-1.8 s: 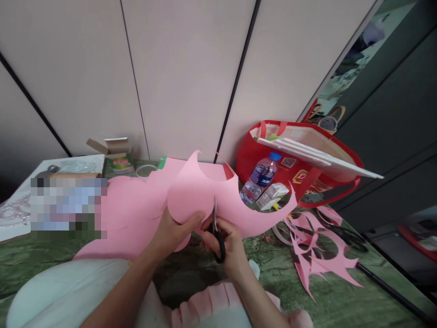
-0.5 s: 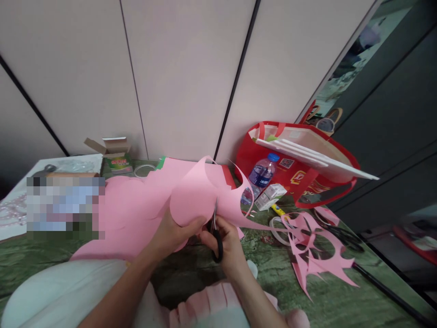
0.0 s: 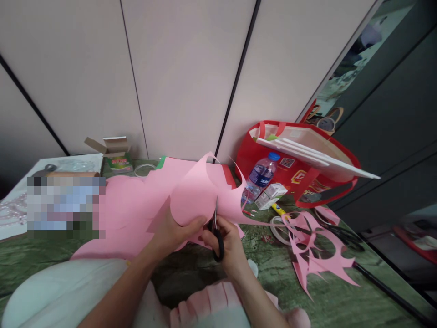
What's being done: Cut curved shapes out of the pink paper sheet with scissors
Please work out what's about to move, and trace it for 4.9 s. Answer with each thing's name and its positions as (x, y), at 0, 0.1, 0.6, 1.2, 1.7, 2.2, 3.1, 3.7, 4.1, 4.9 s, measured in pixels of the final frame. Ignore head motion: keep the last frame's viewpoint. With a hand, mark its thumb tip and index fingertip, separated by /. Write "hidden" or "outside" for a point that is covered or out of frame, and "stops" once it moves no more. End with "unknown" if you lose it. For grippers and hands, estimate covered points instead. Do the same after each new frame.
left hand: (206, 217)/(202, 208) (206, 215)/(202, 210) (203, 214)/(200, 205) (200, 211)/(196, 206) (200, 209)/(193, 218) (207, 217)/(201, 214) (203, 214)/(196, 214) (202, 212)/(193, 216) (200, 210)/(190, 219) (205, 210)/(195, 229)

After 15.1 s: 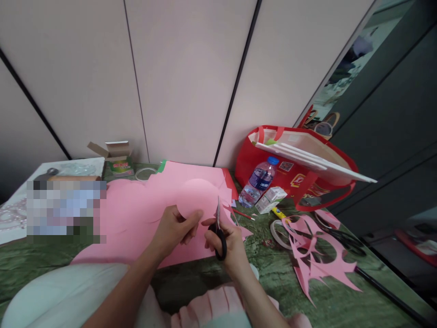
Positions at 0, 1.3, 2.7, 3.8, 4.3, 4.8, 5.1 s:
pink paper sheet with curved cuts: (198, 200) (189, 193) (198, 203) (197, 200) (197, 198) (195, 195) (200, 200)
left hand: (202, 211)/(193, 236) (193, 203)/(187, 226) (204, 214)/(197, 237) (203, 214)/(193, 234) (200, 210)/(188, 232) (199, 207)/(193, 229) (202, 212)/(193, 233)

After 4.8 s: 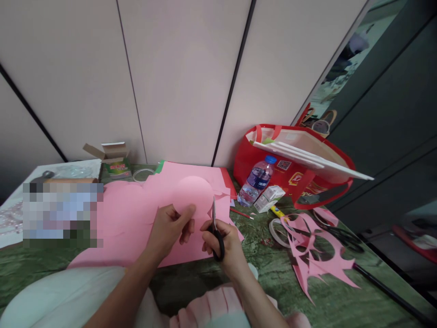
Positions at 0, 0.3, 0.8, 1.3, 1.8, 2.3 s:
black-handled scissors: (214, 229) (216, 228) (216, 228) (217, 228) (216, 227) (230, 221)
pink paper sheet with curved cuts: (193, 196) (197, 201) (197, 201) (197, 200) (196, 198) (204, 205)
left hand: (196, 208)/(191, 231) (199, 213)/(190, 234) (200, 216)/(191, 237) (200, 215)/(190, 236) (196, 210)/(187, 232) (206, 216)/(199, 232)
right hand: (199, 232)/(202, 232) (198, 234)/(202, 228) (200, 232)/(203, 229) (202, 231)/(203, 228) (201, 232)/(203, 230) (212, 219)/(218, 219)

